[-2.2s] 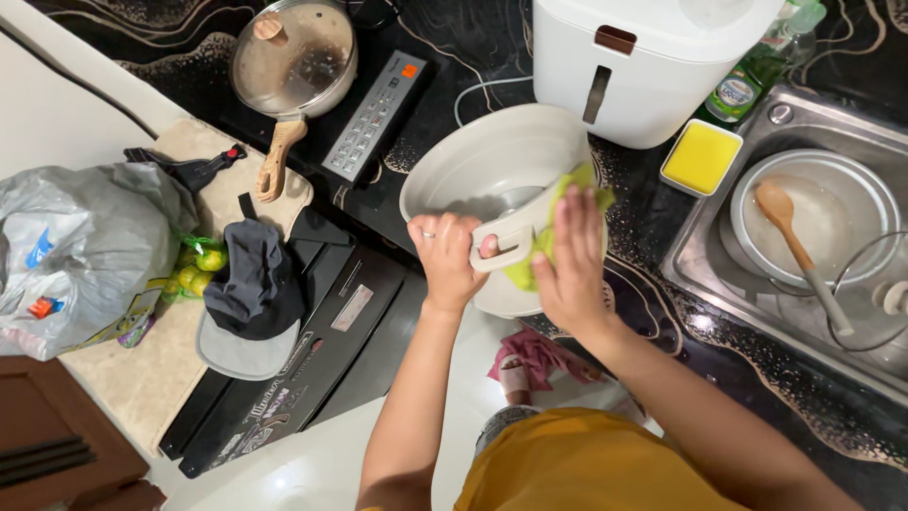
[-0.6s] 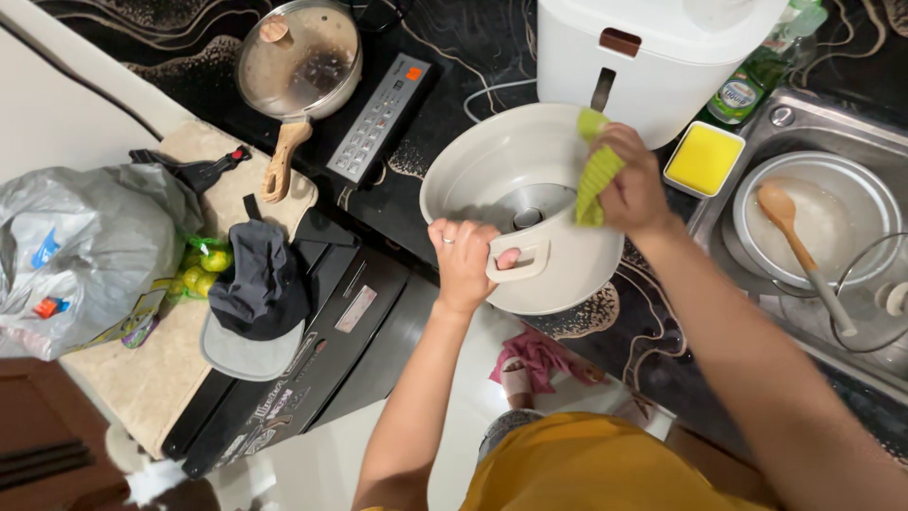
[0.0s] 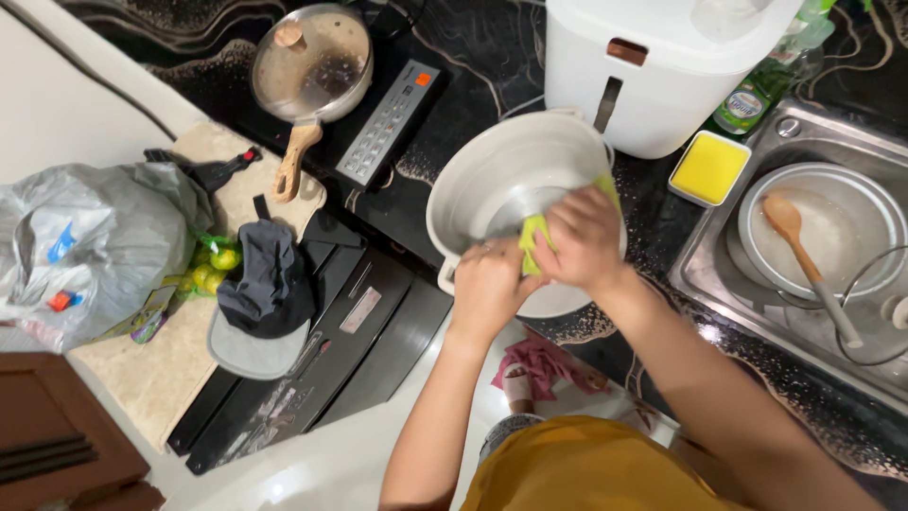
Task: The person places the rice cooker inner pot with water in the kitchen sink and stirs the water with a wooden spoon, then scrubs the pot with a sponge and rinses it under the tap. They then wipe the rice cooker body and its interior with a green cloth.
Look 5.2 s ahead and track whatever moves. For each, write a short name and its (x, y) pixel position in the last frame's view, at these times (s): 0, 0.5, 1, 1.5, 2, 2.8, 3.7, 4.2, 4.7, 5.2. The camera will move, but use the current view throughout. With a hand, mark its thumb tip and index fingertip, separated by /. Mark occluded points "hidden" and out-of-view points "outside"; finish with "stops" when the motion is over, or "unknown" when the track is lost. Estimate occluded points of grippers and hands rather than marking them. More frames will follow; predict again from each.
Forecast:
cream rice cooker body: (525, 206) (524, 204) (525, 213) (542, 204) (524, 199) (529, 198) (509, 189) (510, 204) (510, 211) (514, 200)
green cloth: (546, 234) (583, 239) (624, 221) (612, 269) (618, 251) (619, 249) (572, 223) (598, 201) (577, 286) (630, 192)
left hand: (556, 281)/(531, 242) (550, 274)/(519, 260) (528, 300)/(503, 279) (523, 303)/(517, 270) (614, 246)/(596, 245) (599, 259)/(576, 259) (524, 238)/(507, 248) (533, 282)/(513, 281) (540, 297)/(514, 293) (580, 270)/(555, 271)
right hand: (535, 231)/(548, 220) (564, 258)/(600, 211) (625, 211)/(606, 205) (616, 262)/(636, 228) (620, 248)/(608, 228) (643, 237)/(639, 223) (572, 211)/(585, 159) (610, 182)/(595, 151) (588, 224)/(568, 221) (646, 179)/(629, 159)

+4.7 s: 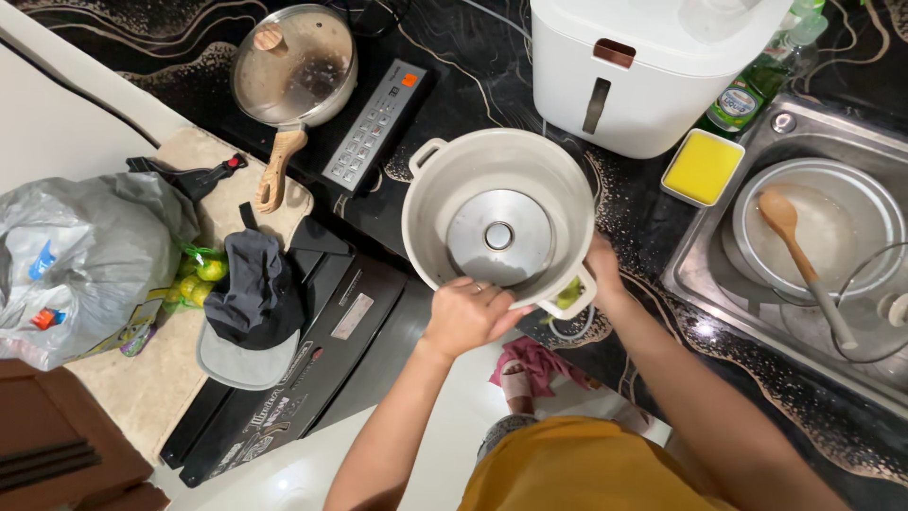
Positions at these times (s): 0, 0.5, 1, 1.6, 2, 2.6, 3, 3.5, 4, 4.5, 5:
cream rice cooker body: (498, 220) (502, 208) (522, 209) (486, 208) (473, 199) (557, 186) (557, 186) (557, 186) (557, 186) (562, 185) (558, 176)
green cloth: (570, 291) (620, 197) (630, 274) (559, 287) (573, 198) (690, 227) (562, 291) (519, 275) (517, 264) (582, 272) (554, 280)
left hand: (529, 307)/(504, 303) (569, 279)/(544, 280) (491, 206)/(476, 179) (397, 212)/(396, 213) (421, 268)/(408, 260) (653, 290)/(638, 248) (556, 312)/(594, 297) (561, 296)/(527, 273) (549, 280)/(513, 264) (615, 281)/(605, 267) (566, 298)/(577, 280)
right hand: (580, 228)/(560, 225) (635, 184)/(619, 164) (669, 243)/(658, 227) (556, 247)/(578, 229) (578, 154)/(577, 143) (726, 214)/(729, 210) (562, 324)/(549, 283) (555, 257)/(553, 242) (612, 237)/(585, 227) (624, 249)/(593, 256) (630, 245)/(595, 254)

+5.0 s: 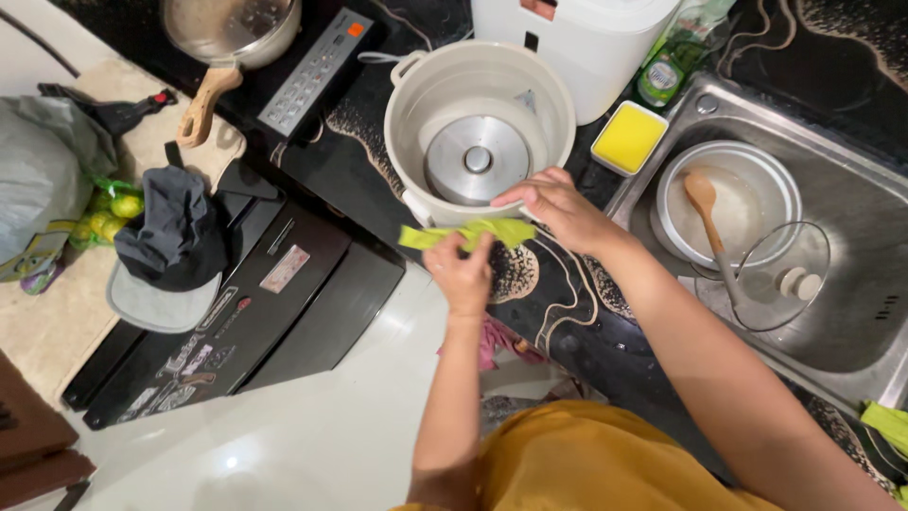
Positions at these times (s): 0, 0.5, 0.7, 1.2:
green cloth: (468, 234) (473, 219) (468, 195) (357, 198)
left hand: (479, 253)/(488, 235) (471, 235)/(453, 225) (418, 222)/(402, 223) (366, 203)/(370, 194)
right hand: (523, 194)/(498, 205) (490, 250)/(483, 208) (488, 227)/(499, 216) (422, 215)/(426, 186)

